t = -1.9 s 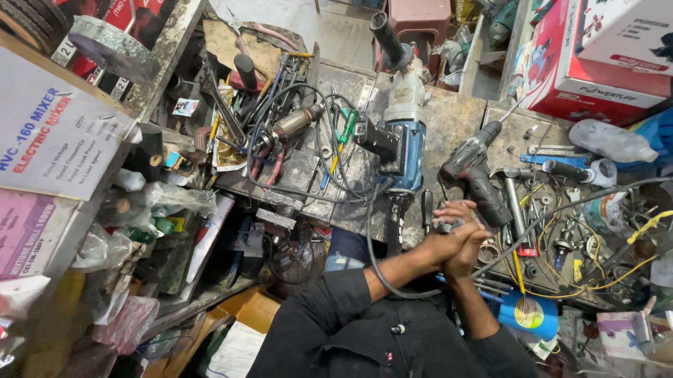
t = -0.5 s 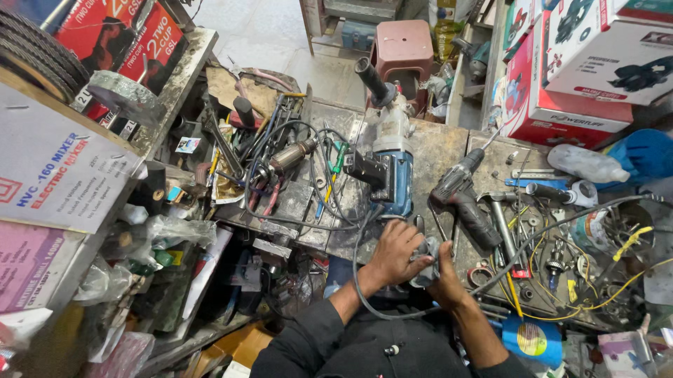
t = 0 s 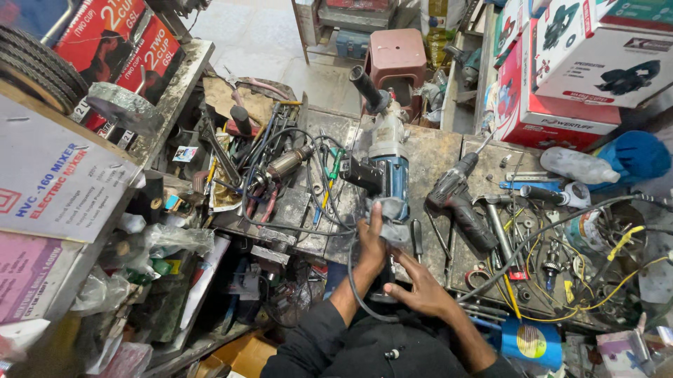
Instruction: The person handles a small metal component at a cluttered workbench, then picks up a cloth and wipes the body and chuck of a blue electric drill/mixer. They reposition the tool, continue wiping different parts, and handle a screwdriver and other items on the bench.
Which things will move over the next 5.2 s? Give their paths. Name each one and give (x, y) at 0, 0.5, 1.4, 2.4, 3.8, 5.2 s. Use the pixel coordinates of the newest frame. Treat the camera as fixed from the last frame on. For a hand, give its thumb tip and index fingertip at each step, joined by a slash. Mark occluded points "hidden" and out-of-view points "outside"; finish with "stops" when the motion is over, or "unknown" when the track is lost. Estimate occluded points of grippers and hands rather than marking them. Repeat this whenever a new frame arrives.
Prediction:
grey cloth rag: (391, 220) (418, 235) (438, 234) (400, 140) (415, 98) (398, 211)
blue electric mixer drill: (387, 171) (387, 171) (387, 171) (384, 169) (386, 158) (388, 169)
left hand: (374, 207)/(388, 222) (422, 223)/(425, 219) (410, 280)/(413, 251) (363, 150)/(358, 154) (360, 140)/(357, 144) (359, 156)/(353, 160)
right hand: (392, 285)/(393, 253) (399, 267)/(402, 251) (455, 228)/(437, 223) (391, 139)/(404, 116) (428, 77)/(419, 83) (400, 218)/(398, 207)

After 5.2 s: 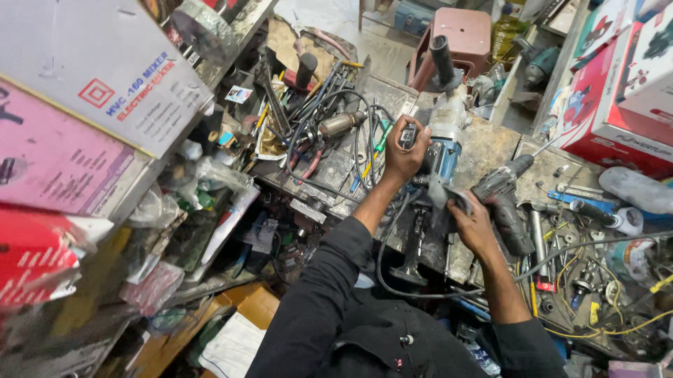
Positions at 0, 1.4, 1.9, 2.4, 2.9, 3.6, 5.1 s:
grey cloth rag: (446, 195) (423, 215) (387, 197) (412, 209) (415, 212) (413, 186) (466, 237)
metal motor armature: (339, 125) (360, 174) (378, 224) (388, 226) (399, 251) (287, 332) hidden
blue electric mixer drill: (440, 152) (421, 153) stops
left hand: (427, 129)/(420, 132) (347, 191)/(343, 154) (370, 242)/(362, 200) (382, 247)/(371, 207) (382, 276)/(382, 258) (284, 300)/(272, 293) (304, 228)/(297, 226)
right hand: (447, 202)/(446, 191) (469, 231)/(442, 196) (392, 208)/(407, 187) (461, 216)/(428, 185) (436, 206)/(435, 204) (438, 196)/(425, 170) (513, 250)/(497, 226)

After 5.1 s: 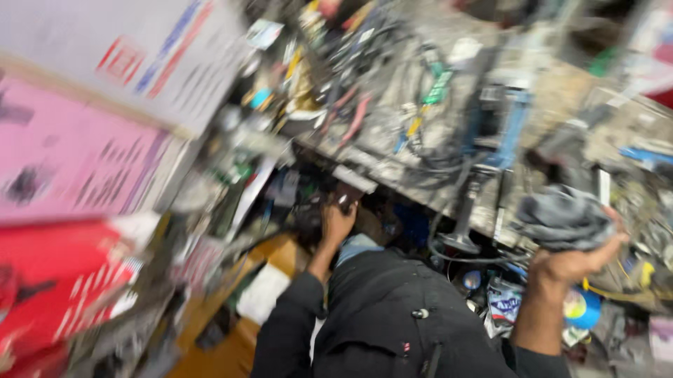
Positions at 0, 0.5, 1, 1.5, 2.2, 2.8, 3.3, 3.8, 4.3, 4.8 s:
grey cloth rag: (563, 218) (491, 207) (428, 173) (430, 192) (429, 177) (471, 177) (495, 198) (472, 182) (500, 246) (455, 166)
black-handled screwdriver: (554, 243) (554, 243) (554, 243) (554, 243) (513, 214) (499, 227) (529, 252) (542, 259) (576, 288) (508, 266)
left hand: (356, 200)/(347, 197) (459, 272)/(469, 210) (437, 161)/(435, 184) (449, 211)/(455, 176) (401, 140)/(439, 126) (488, 159)/(484, 167) (494, 217)/(500, 205) (481, 185)/(484, 189) (498, 263)/(499, 243) (459, 161)/(464, 150)
right hand: (629, 239)/(608, 208) (542, 222)/(525, 191) (432, 247)/(434, 203) (406, 216)/(412, 204) (492, 221)/(509, 223) (450, 225)/(444, 234) (473, 229)/(468, 221) (529, 251)/(532, 236) (572, 270)/(547, 270) (465, 261)/(472, 264)

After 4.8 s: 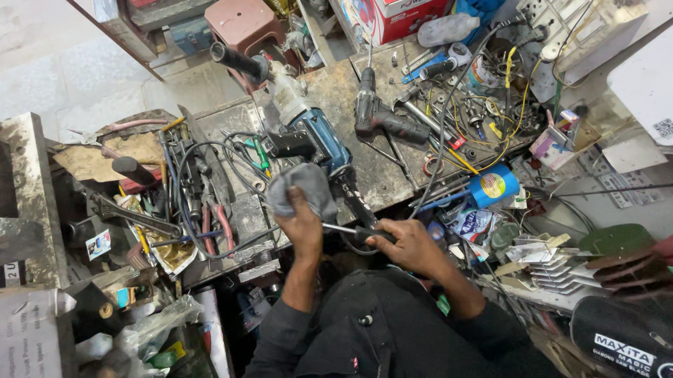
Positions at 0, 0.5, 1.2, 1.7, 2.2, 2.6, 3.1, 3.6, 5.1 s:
grey cloth rag: (302, 192) (363, 185) (361, 190) (347, 184) (310, 185) (323, 187) (356, 204) (326, 204) (343, 141)
black-handled screwdriver: (363, 233) (376, 217) (381, 175) (388, 170) (371, 156) (348, 164) (405, 159) (417, 171) (407, 191)
left hand: (297, 188)/(297, 177) (370, 193)/(375, 182) (379, 196)/(380, 182) (363, 181)/(363, 177) (313, 177)/(319, 171) (340, 178)/(345, 174) (370, 201)/(371, 203) (317, 196)/(328, 197) (343, 118)/(359, 136)
right hand: (371, 242)/(380, 236) (371, 213)/(366, 212) (385, 159)/(378, 173) (395, 148)/(388, 169) (386, 138)/(372, 149) (355, 172)/(335, 166) (416, 148)/(404, 150) (417, 169)/(412, 147) (404, 201)/(403, 190)

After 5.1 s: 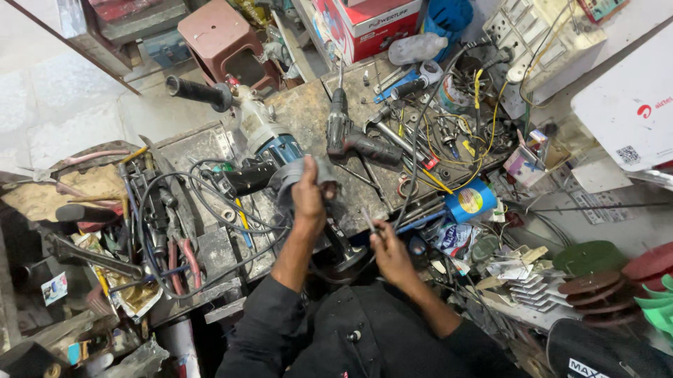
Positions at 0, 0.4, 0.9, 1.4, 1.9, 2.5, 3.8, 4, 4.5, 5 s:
grey cloth rag: (305, 181) (335, 211) (334, 221) (333, 195) (340, 207) (335, 204) (323, 234) (314, 232) (314, 236) (312, 222)
black-handled screwdriver: (373, 229) (388, 220) (371, 206) (353, 191) (351, 194) (353, 196) (350, 223) (348, 228) (347, 233) (356, 212)
left hand: (304, 157)/(322, 173) (372, 226)/(368, 241) (344, 216)/(343, 219) (356, 207)/(357, 204) (349, 202)/(353, 211) (343, 210)/(347, 207) (334, 240)/(334, 238) (334, 248)/(329, 239) (332, 251)/(320, 251) (326, 238)/(328, 232)
right hand: (373, 237)/(373, 224) (378, 230)/(374, 220) (368, 178)/(379, 169) (357, 203)/(353, 182) (419, 168)/(417, 158) (413, 168)/(414, 163) (381, 200)/(383, 192) (380, 203)/(381, 196) (376, 212)/(376, 207) (356, 217)/(344, 213)

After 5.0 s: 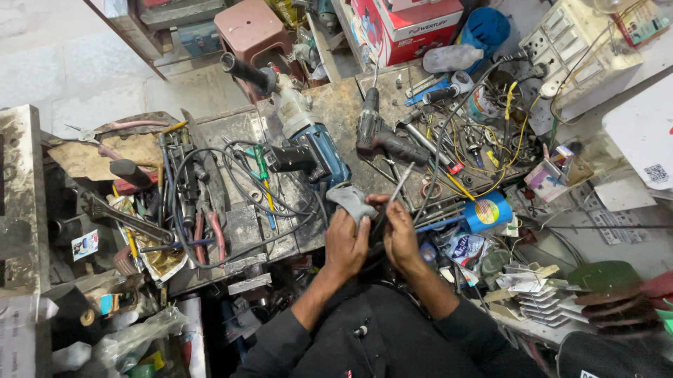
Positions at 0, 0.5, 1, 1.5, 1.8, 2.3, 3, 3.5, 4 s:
grey cloth rag: (351, 202) (378, 220) (346, 202) (352, 223) (355, 219) (386, 201) (385, 201) (394, 197) (405, 207)
black-handled screwdriver: (390, 200) (365, 239) (359, 235) (363, 211) (387, 210) (388, 194) (381, 184) (404, 179) (417, 183)
left hand: (364, 218)/(364, 214) (356, 203)/(371, 205) (339, 201)/(351, 195) (368, 230)/(374, 246) (358, 230)/(365, 245) (397, 222)/(388, 200) (379, 199)/(390, 197) (393, 211)/(396, 215) (407, 230)/(397, 218)
right hand: (390, 204)/(378, 199) (367, 241)/(364, 259) (366, 249)/(367, 243) (382, 230)/(366, 242) (394, 231)/(392, 227) (384, 237)/(393, 218) (409, 209)/(397, 192) (419, 204)/(401, 189) (422, 202)/(412, 187)

